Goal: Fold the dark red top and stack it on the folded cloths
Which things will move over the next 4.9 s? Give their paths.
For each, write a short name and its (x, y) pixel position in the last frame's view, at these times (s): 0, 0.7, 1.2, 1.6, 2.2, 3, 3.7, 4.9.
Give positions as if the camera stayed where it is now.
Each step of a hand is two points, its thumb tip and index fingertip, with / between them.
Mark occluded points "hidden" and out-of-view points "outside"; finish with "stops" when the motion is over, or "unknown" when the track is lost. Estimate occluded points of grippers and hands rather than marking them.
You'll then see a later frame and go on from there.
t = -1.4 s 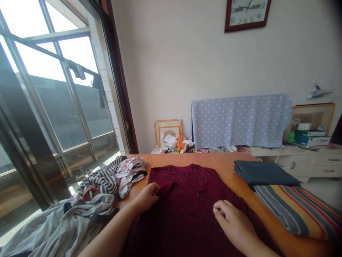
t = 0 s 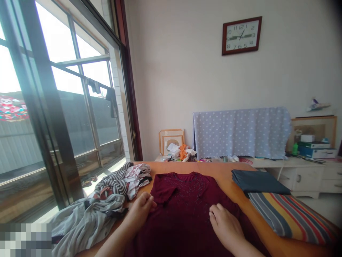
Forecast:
dark red top: (185, 218) (184, 221) (184, 221) (184, 221) (184, 221) (188, 231) (187, 236) (189, 247)
right hand: (214, 214)/(212, 217) (214, 214)/(213, 218) (224, 237)/(221, 237) outside outside outside unknown

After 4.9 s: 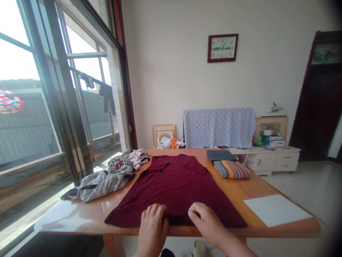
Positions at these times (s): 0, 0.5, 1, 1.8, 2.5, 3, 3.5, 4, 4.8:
left hand: (163, 220)/(167, 211) (164, 213)/(160, 221) (171, 228)/(172, 229) (175, 234)/(170, 235) (164, 213)/(163, 210) (160, 209)/(158, 210) (160, 210)/(159, 210) (158, 202)/(158, 201) (146, 177)/(146, 177)
right hand: (192, 212)/(193, 218) (194, 209)/(191, 212) (197, 227)/(193, 226) (198, 223)/(199, 228) (209, 205)/(207, 205) (213, 207)/(212, 210) (217, 209)/(218, 213) (210, 205)/(212, 209) (199, 184)/(198, 186)

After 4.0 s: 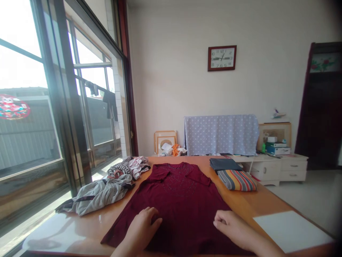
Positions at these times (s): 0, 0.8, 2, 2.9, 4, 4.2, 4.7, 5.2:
dark red top: (177, 204) (175, 195) (177, 197) (178, 197) (177, 199) (177, 199) (177, 199) (178, 194)
left hand: (159, 219)/(159, 218) (146, 189)/(146, 188) (143, 181)/(141, 182) (136, 178)/(137, 180) (150, 187)/(150, 184) (151, 187)/(150, 185) (155, 170)/(155, 169) (158, 167)/(157, 165)
right hand: (217, 223)/(219, 228) (203, 197)/(202, 199) (199, 195)/(199, 199) (199, 195)/(199, 199) (203, 199)/(200, 196) (201, 196)/(200, 195) (198, 170)/(197, 171) (196, 167)/(196, 166)

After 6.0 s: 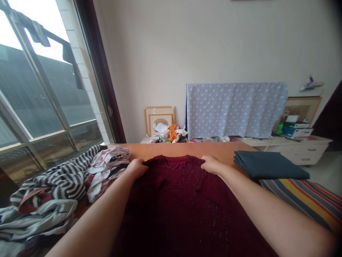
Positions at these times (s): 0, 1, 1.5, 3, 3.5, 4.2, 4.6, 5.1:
dark red top: (177, 210) outside outside outside outside hidden hidden hidden

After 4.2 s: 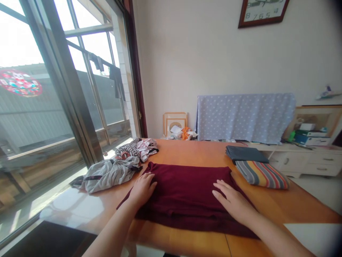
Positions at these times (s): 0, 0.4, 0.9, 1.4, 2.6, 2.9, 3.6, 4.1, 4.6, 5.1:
dark red top: (187, 195) (187, 195) (187, 196) (187, 196) (187, 195) (187, 196) (184, 196) (183, 190) (182, 188) (188, 186)
left hand: (156, 182)/(156, 176) (161, 205)/(164, 198) (162, 212)/(166, 208) (165, 214)/(165, 212) (155, 208)/(156, 209) (155, 217)/(155, 214) (158, 188)/(158, 182) (149, 163)/(147, 161) (149, 162)/(148, 160) (164, 169)/(158, 163)
right hand: (215, 193)/(212, 185) (243, 206)/(237, 202) (242, 221)/(234, 218) (245, 223)/(241, 223) (219, 214)/(224, 218) (217, 211)/(223, 216) (211, 195)/(215, 184) (211, 195)/(214, 185) (210, 193)/(215, 183) (212, 191)/(215, 181)

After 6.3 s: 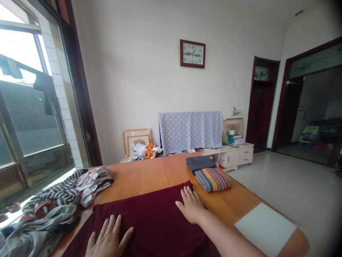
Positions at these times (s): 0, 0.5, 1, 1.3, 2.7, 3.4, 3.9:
dark red top: (149, 224) (149, 236) (145, 241) (149, 241) (156, 238) (125, 252) outside
left hand: (116, 249)/(129, 228) (126, 239)/(125, 220) (180, 235)/(174, 220) (224, 252)/(203, 219) (210, 224)/(208, 216) outside/(102, 254) outside
right hand: (177, 200)/(181, 188) (193, 192)/(191, 191) (207, 216)/(212, 216) (202, 210)/(206, 213) (197, 177)/(199, 178) (133, 189)/(135, 190) unknown

